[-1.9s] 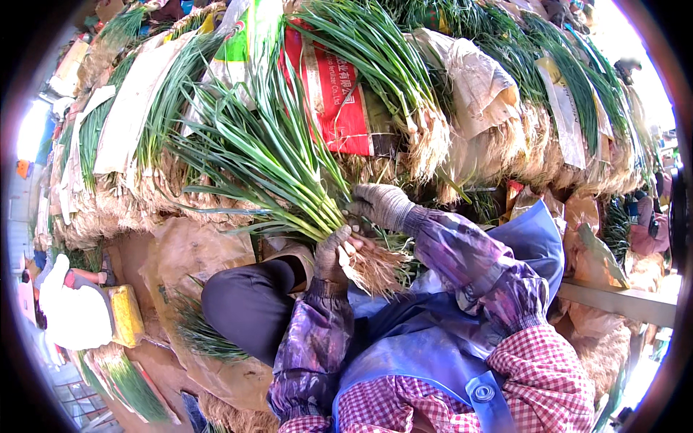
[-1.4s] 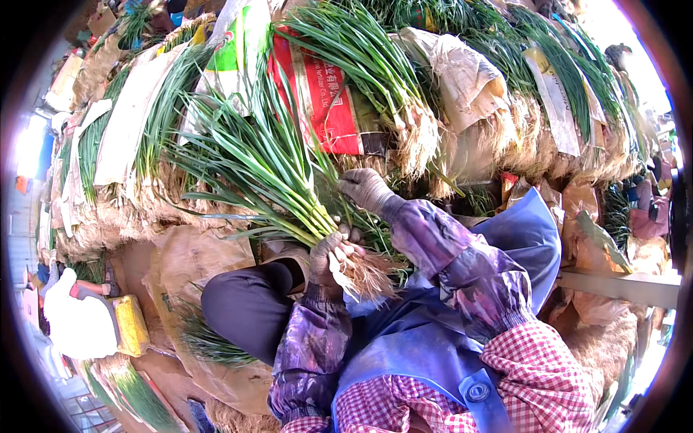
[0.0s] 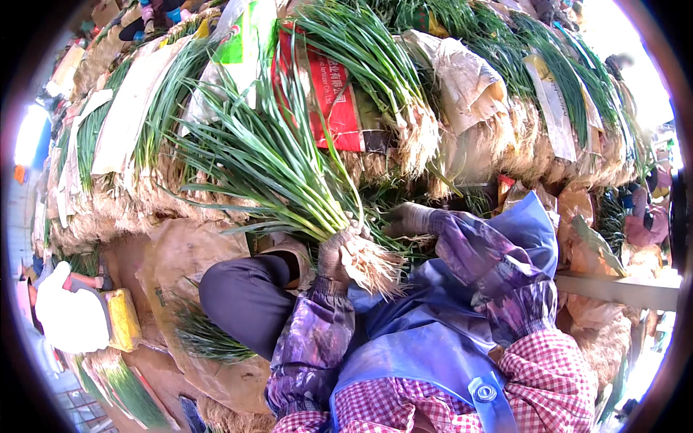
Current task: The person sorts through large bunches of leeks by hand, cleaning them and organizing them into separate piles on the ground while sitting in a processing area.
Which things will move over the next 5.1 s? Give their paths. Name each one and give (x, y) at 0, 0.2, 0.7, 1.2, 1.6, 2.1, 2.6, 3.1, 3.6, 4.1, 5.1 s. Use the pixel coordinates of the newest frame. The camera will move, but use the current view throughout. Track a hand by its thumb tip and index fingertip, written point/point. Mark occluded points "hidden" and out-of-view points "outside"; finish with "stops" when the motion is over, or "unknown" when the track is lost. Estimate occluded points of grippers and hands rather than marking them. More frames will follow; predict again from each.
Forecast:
bunch of leeks: (298, 192) (288, 187) (295, 188) (292, 179) (296, 148) (301, 158) (304, 128) (301, 146) (292, 148) (290, 146) (303, 136)
left hand: (350, 228)/(348, 215) (347, 233)/(348, 225) (363, 233)/(362, 232) (346, 234)/(347, 222) (345, 198)/(352, 180) (353, 198)/(357, 199) (348, 185)/(351, 159) (348, 188)/(355, 188) (335, 205)/(342, 194) (325, 208)/(336, 193) (338, 188)/(346, 179)
right hand: (390, 227)/(391, 222) (344, 206)/(342, 207) (294, 160)/(302, 142) (414, 178)/(410, 182) (400, 128)/(411, 125) (369, 171)/(365, 156) (412, 126)/(419, 120) (381, 159)/(375, 135) (397, 219)/(399, 212) (388, 191)/(391, 186) (387, 166)/(387, 161)

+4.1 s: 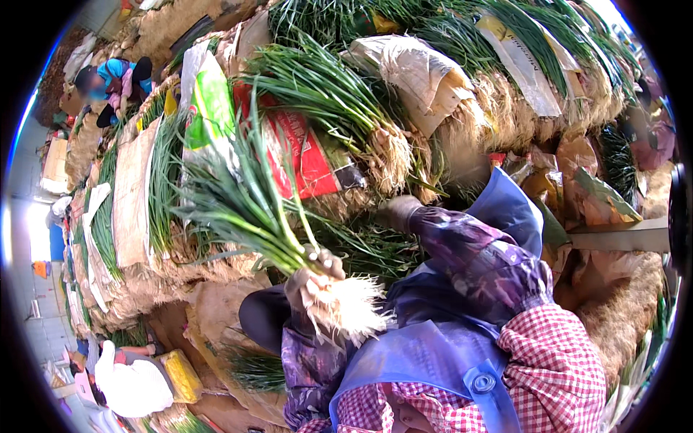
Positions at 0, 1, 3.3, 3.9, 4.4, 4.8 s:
bunch of leeks: (265, 229) (276, 211) (291, 211) (293, 214) (291, 201) (290, 215)
single leek: hidden hidden (334, 164) (362, 167) hidden hidden
left hand: (307, 271)/(314, 254) (317, 245)/(324, 233) (340, 244)/(347, 239) (340, 252)/(348, 242) (336, 240)/(343, 223) (338, 248)/(348, 236)
right hand: (374, 218)/(376, 212) (363, 200)/(363, 195) (345, 196)/(346, 190) (361, 207)/(363, 205) (370, 140)/(373, 134) (352, 191)/(350, 188)

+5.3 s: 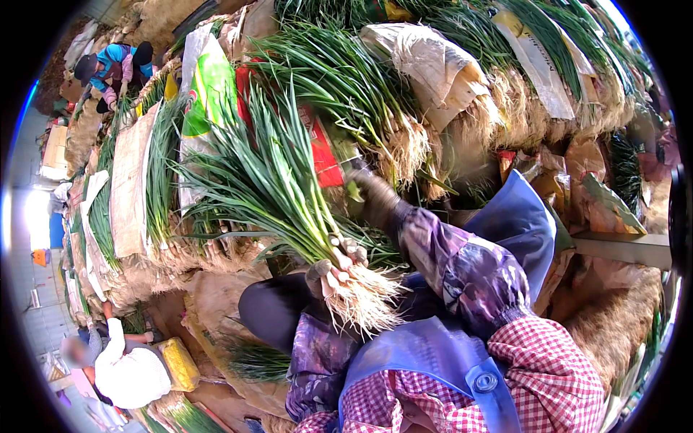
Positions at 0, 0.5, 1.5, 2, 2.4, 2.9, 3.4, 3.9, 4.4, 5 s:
bunch of leeks: (290, 211) (293, 201) (295, 208) (275, 206) (288, 203) (291, 207) (277, 212) (287, 205) stops
left hand: (328, 265)/(337, 241) (340, 248)/(344, 219) (348, 246)/(356, 240) (317, 254)/(325, 228) (334, 247)/(344, 239) (338, 254)/(352, 253) (314, 271)/(318, 233) (326, 240)/(342, 228) (317, 256)/(330, 235) (317, 252)/(331, 247)
right hand: (348, 173)/(348, 180) (368, 157)/(373, 153) (335, 194)/(339, 187) (378, 158)/(387, 147) (354, 225)/(359, 217) (335, 199)/(337, 194) (393, 212)/(398, 207) (352, 208)/(354, 209) (325, 200)/(324, 203) (363, 153)/(362, 152)

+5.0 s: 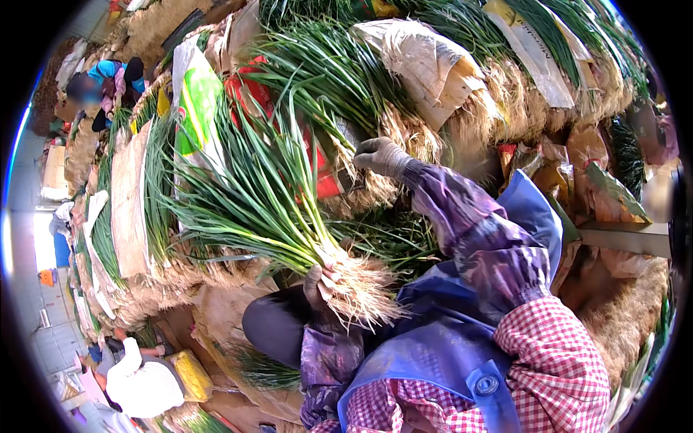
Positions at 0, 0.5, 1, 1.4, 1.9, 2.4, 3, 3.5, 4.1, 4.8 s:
bunch of leeks: (284, 225) (284, 223) (292, 217) (293, 223) (295, 218) (290, 231) (292, 230) (288, 230) (263, 246) (283, 223)
single leek: (338, 134) (345, 179) hidden hidden hidden hidden hidden hidden hidden hidden
left hand: (315, 269)/(328, 263) (322, 268)/(334, 265) (333, 260)/(348, 259) (334, 262)/(348, 262) (348, 262)/(360, 258) (317, 279)/(333, 255) (318, 279)/(333, 252) (313, 282)/(331, 258) (292, 329)/(306, 295) (323, 266)/(338, 251)
right hand: (355, 162)/(354, 160) (359, 228)/(355, 226) (350, 223)/(351, 217) (373, 206)/(377, 203) (312, 67)/(307, 75) (417, 274)/(413, 264) (352, 231)/(351, 230) (347, 216)/(348, 213) (376, 142)/(389, 137) (358, 225)/(349, 196)

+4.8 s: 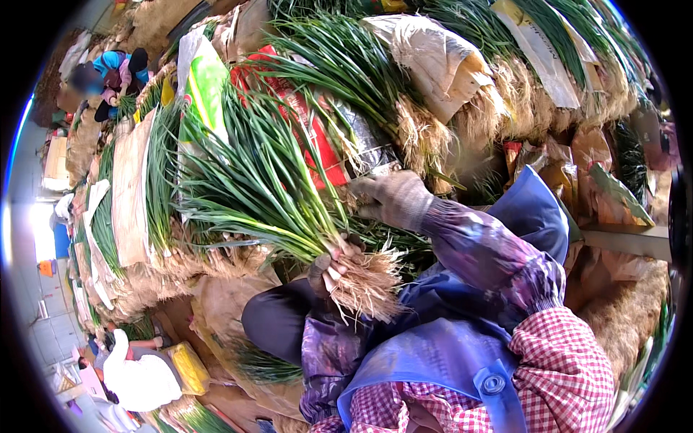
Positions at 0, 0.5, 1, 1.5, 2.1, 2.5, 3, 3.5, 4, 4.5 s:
thin single leek: hidden hidden hidden hidden (333, 173) (335, 189) hidden hidden hidden hidden
single leek: hidden hidden hidden hidden hidden hidden (342, 125) (320, 196) hidden hidden
left hand: (327, 256)/(342, 240) (311, 272)/(327, 248) (315, 267)/(330, 246) (314, 269)/(324, 231) (322, 264)/(338, 252) (323, 266)/(340, 246) (328, 261)/(343, 251) (319, 265)/(334, 261) (323, 266)/(336, 263) (327, 260)/(339, 257)
right hand: (363, 215)/(355, 185) (334, 231)/(329, 221) (340, 205)/(345, 197) (339, 214)/(348, 210) (365, 228)/(362, 214) (357, 258)/(361, 253) (352, 149)/(358, 152) (378, 185)/(377, 181) (331, 226)/(335, 214) (398, 209)/(401, 200)

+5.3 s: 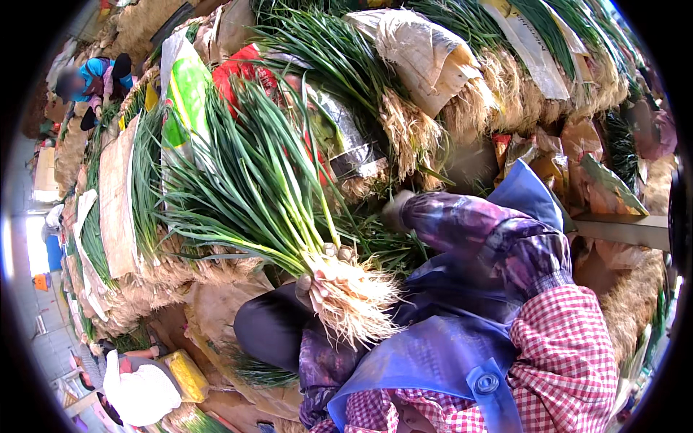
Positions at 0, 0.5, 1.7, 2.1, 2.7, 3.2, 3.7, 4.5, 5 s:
bunch of leeks: (276, 222) (280, 235) (261, 290) (265, 304) (275, 309) (276, 296) (263, 272) (260, 148) (204, 295)
left hand: (313, 271)/(325, 267) (304, 285)/(314, 280) (276, 354)/(288, 348) (276, 362)/(289, 356) (283, 347)/(295, 337) (305, 292)/(316, 280) (250, 239)/(265, 219) (201, 136)/(222, 103) (197, 307)/(199, 286)
right hand: (384, 222)/(382, 216) (325, 226)/(327, 221) (339, 323)/(338, 304) (340, 357)/(324, 327) (350, 342)/(309, 304) (334, 331)/(319, 324) (398, 249)/(388, 242) (392, 163)/(376, 140) (394, 206)/(386, 198)

